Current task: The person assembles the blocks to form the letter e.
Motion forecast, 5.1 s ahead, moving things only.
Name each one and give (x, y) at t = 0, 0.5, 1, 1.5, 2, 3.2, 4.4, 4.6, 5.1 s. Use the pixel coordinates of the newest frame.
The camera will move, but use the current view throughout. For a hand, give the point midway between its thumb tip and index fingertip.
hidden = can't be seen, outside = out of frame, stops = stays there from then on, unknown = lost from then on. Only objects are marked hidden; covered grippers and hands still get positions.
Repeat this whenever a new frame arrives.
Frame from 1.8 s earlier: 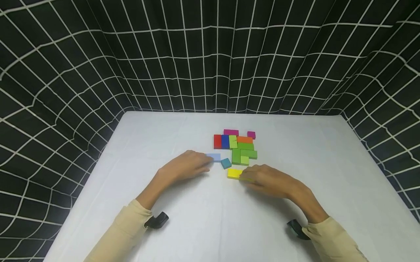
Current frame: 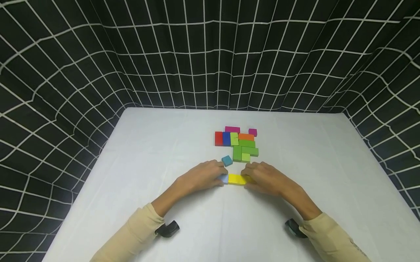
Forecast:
small teal square block: (227, 161) (227, 161) (227, 161) (229, 160) (230, 155) (227, 152) stops
green rectangular block: (250, 151) (250, 151) (250, 151) (250, 151) (250, 151) (250, 151) (263, 161) (255, 165) (247, 169)
left hand: (229, 181) (231, 181) (232, 180) (235, 174) (234, 167) (233, 191) (233, 197) stops
right hand: (248, 183) (248, 184) (247, 184) (248, 173) (249, 171) (260, 156) (268, 162) (261, 166) (251, 172)

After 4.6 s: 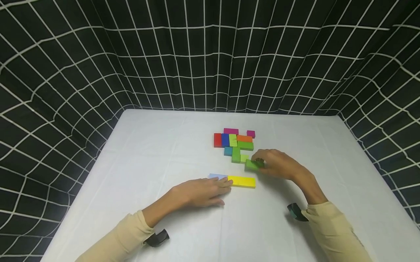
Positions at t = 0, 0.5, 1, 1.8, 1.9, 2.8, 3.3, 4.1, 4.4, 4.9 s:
green rectangular block: (253, 166) (246, 170) (248, 168) (250, 170) stops
green rectangular block: (236, 155) (236, 155) (236, 155) (236, 155) (236, 155) (236, 155) (236, 155) (231, 160) stops
right hand: (260, 167) (250, 173) (250, 170) (253, 170) (253, 170) (252, 170) (248, 162) (231, 168) (229, 165) (233, 162)

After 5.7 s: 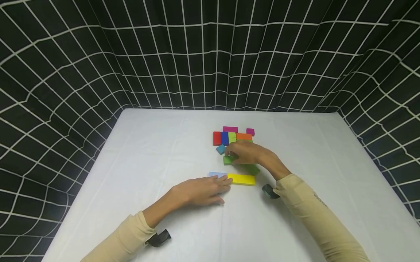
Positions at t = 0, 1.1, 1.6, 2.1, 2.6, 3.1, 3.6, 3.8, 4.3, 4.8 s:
green rectangular block: (245, 143) (245, 143) (245, 143) (245, 143) (245, 143) (253, 144) (255, 147) (255, 147) (232, 150) (210, 162)
right hand: (232, 162) (234, 161) (233, 161) (235, 156) (253, 137) (261, 145) (258, 147) (258, 147) (236, 150) (215, 162)

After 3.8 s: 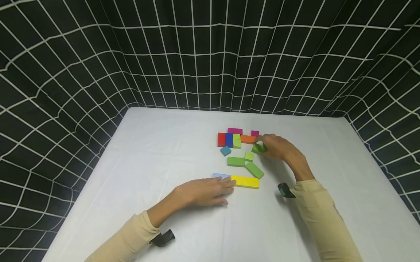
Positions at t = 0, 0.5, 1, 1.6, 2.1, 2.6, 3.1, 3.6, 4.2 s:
green rectangular block: (259, 149) (236, 152) (214, 163) (216, 163) stops
right hand: (262, 149) (241, 152) (218, 163) (219, 165) (221, 165) (221, 161) (252, 172) (270, 191) (267, 193)

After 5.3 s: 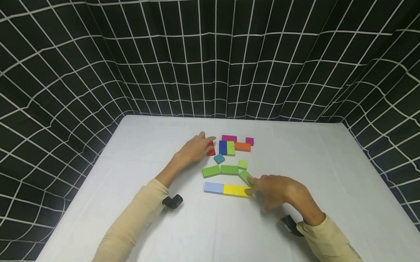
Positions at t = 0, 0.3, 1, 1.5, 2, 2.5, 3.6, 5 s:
small teal square block: (219, 159) (219, 159) (219, 159) (219, 159) (219, 159) (219, 159) (206, 179) (201, 186)
red block: (211, 148) (208, 148) (193, 174) stops
left hand: (218, 144) (213, 147) (198, 177) (203, 179) (204, 177) (219, 163) (211, 180) (205, 182)

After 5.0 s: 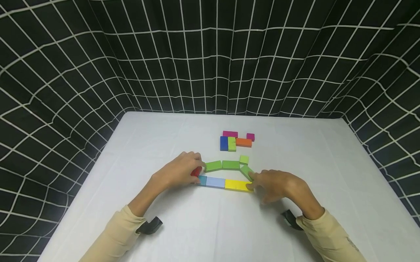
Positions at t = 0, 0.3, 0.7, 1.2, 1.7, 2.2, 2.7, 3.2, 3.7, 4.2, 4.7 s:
dark blue block: (224, 143) (224, 143) (224, 143) (224, 143) (224, 143) (224, 143) (213, 150) (209, 150) (199, 157) (185, 190) (185, 199)
left hand: (207, 177) (200, 174) (201, 174) (202, 173) (202, 173) (221, 151) (219, 150) (213, 152) (205, 160) (191, 192) (188, 200)

